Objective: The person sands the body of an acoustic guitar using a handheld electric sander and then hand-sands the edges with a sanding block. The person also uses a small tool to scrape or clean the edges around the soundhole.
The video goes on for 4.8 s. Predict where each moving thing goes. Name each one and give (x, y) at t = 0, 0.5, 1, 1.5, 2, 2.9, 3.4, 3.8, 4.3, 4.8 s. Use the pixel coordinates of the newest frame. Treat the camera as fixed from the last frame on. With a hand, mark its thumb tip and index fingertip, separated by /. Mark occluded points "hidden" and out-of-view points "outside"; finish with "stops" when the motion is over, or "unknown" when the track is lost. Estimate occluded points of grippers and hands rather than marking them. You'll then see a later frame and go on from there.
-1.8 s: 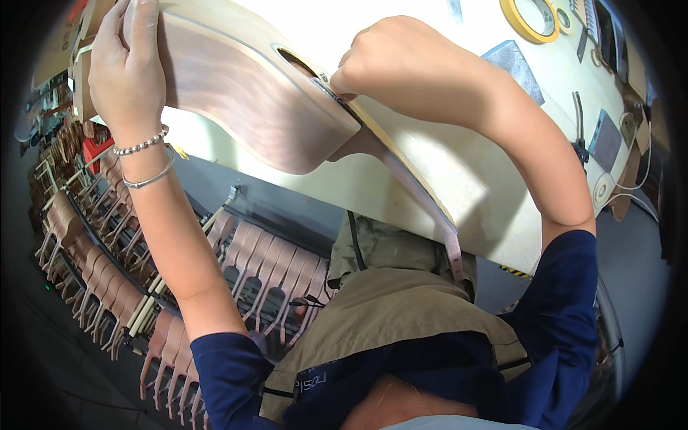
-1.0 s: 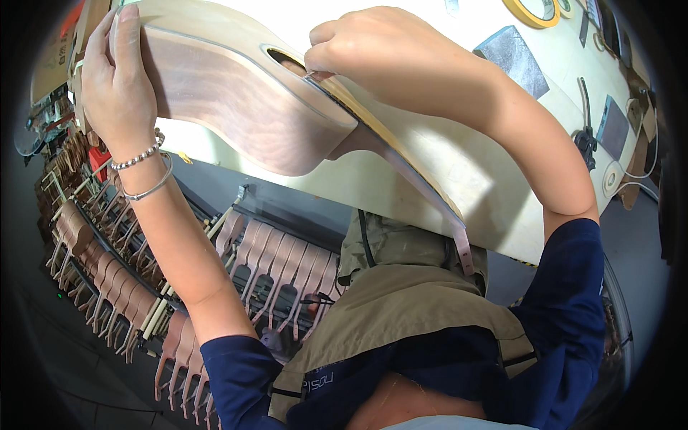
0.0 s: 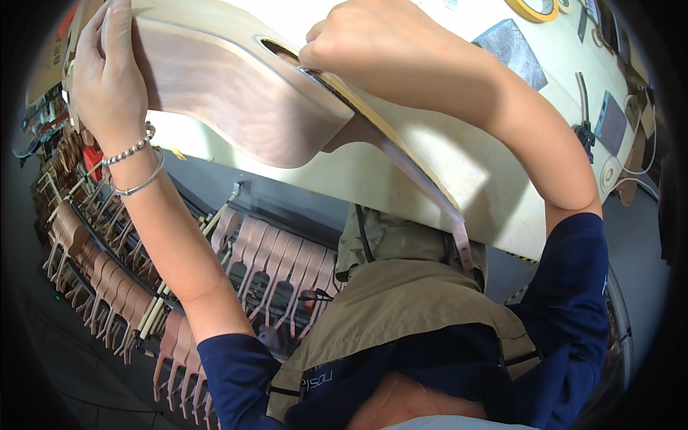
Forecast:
small metal scraper blade: (303, 68) (301, 66) (301, 68) (323, 81) (334, 91) (369, 120) (337, 98) (325, 84) (299, 68) (298, 68)
right hand: (339, 80)/(331, 62) (330, 82)/(339, 56) (344, 90)/(349, 67) (345, 123)/(355, 81) (369, 89)/(372, 77) (398, 115)/(392, 111) (359, 93)/(354, 82) (349, 113)/(345, 82) (348, 115)/(345, 83) (350, 106)/(342, 80)

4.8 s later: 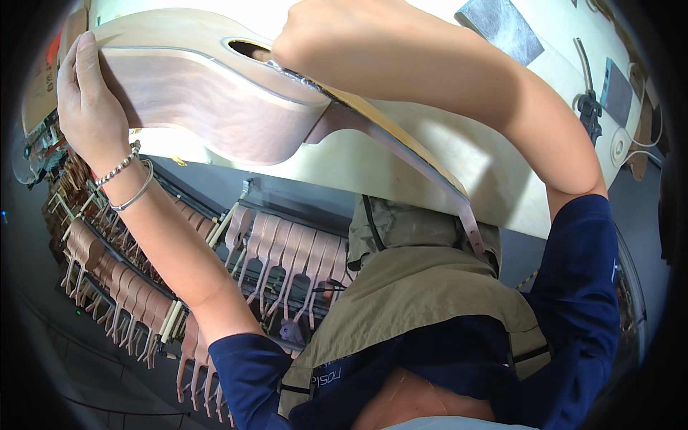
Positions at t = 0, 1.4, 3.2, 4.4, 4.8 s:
small wooden acoustic guitar: (226, 91) (226, 90) hidden (404, 137) (411, 162)
small metal scraper blade: (273, 63) (334, 98) (413, 127) (447, 73) (371, 44)
right hand: (332, 94)/(320, 69) (357, 101)/(357, 93) (425, 113)/(428, 104) (453, 81)/(454, 61) (384, 43)/(389, 38)

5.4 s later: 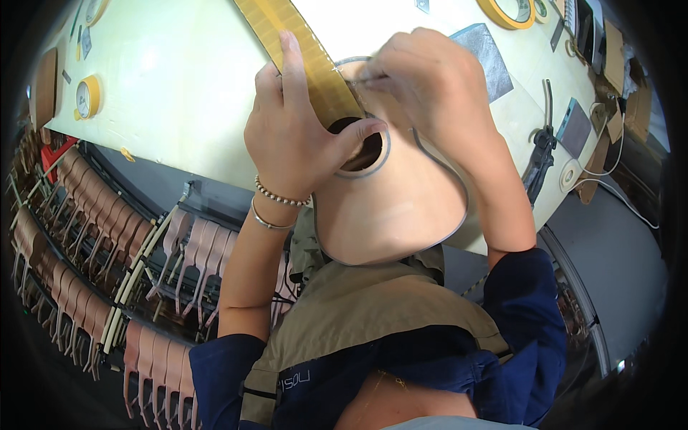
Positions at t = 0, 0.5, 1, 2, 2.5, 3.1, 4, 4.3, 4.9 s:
small metal scraper blade: (363, 80) (367, 91) (373, 93) (384, 107) (374, 94) (356, 65) (352, 62) (370, 78) (361, 85)
right hand: (376, 82)/(379, 76) (382, 88)/(383, 83) (385, 97)/(389, 92) (393, 107)/(394, 100) (391, 97)/(390, 92) (375, 69)/(376, 64) (374, 71)/(372, 65) (383, 85)/(384, 80) (380, 89)/(383, 85)

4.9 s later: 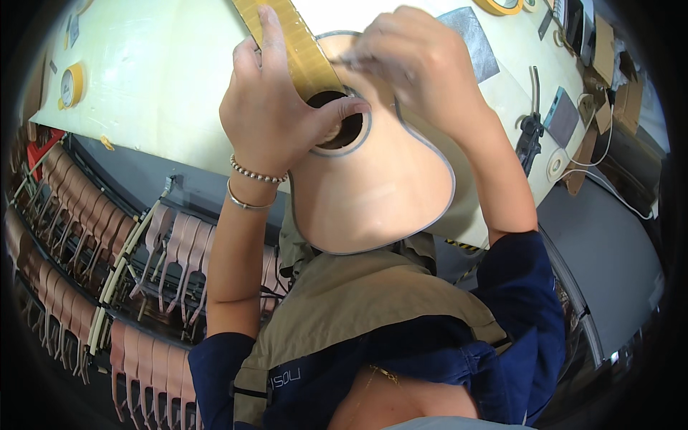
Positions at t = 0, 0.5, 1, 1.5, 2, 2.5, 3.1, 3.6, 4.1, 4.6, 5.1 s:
small wooden acoustic guitar: (357, 157) (357, 159) (356, 159) (355, 157) (348, 158) (346, 157) (370, 127) (215, 10) outside (213, 4) (210, 6)
small metal scraper blade: (342, 61) (366, 100) (356, 84) (370, 94) (376, 97) (454, 87) (534, 98) (475, 68) (390, 43) (272, 11) (264, 11)
left hand: (359, 110)/(262, 12) (359, 108)/(267, 11) (362, 109)/(273, 6) (361, 101)/(276, 11) (326, 105)/(282, 11) (285, 133)/(295, 112) outside (379, 105)/(398, 110) (304, 97)/(254, 47) (306, 56)/(244, 35) (305, 59)/(243, 30)
right hand: (361, 66)/(365, 61) (378, 90)/(378, 85) (381, 86)/(377, 81) (383, 83)/(376, 79) (396, 97)/(382, 91) (449, 98)/(448, 87) (516, 102)/(507, 92) (472, 139)/(474, 147) (390, 50)/(386, 36) (286, 11)/(284, 3) (286, 7)/(287, 4)

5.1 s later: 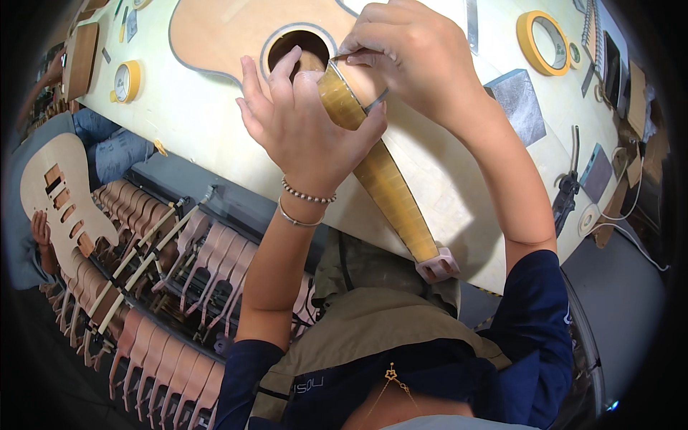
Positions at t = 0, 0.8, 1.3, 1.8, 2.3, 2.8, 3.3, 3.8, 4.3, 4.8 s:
small metal scraper blade: (343, 57) (345, 59) (343, 60) (346, 62) (347, 69) (343, 55) (350, 79) (340, 58) stops
right hand: (364, 56)/(365, 53) (362, 61)/(364, 55) (360, 61)/(363, 53) (370, 65)/(372, 59) (370, 63)/(376, 62) (371, 56)/(374, 55) (373, 81)/(383, 78) (369, 60)/(373, 62) stops

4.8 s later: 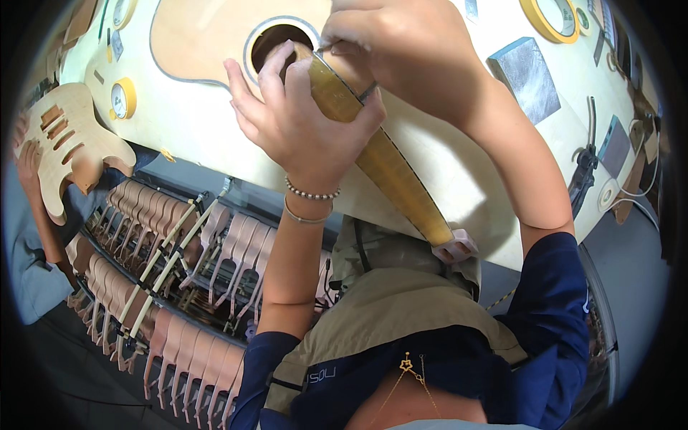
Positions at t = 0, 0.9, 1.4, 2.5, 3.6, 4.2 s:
small metal scraper blade: (325, 48) (330, 58) (325, 53) (335, 61) (328, 50) (330, 48)
right hand: (354, 50)/(358, 50) (359, 49)/(364, 49) (363, 43)/(359, 46) (372, 60)/(361, 57) (366, 57)/(337, 41) (365, 51)/(338, 38)

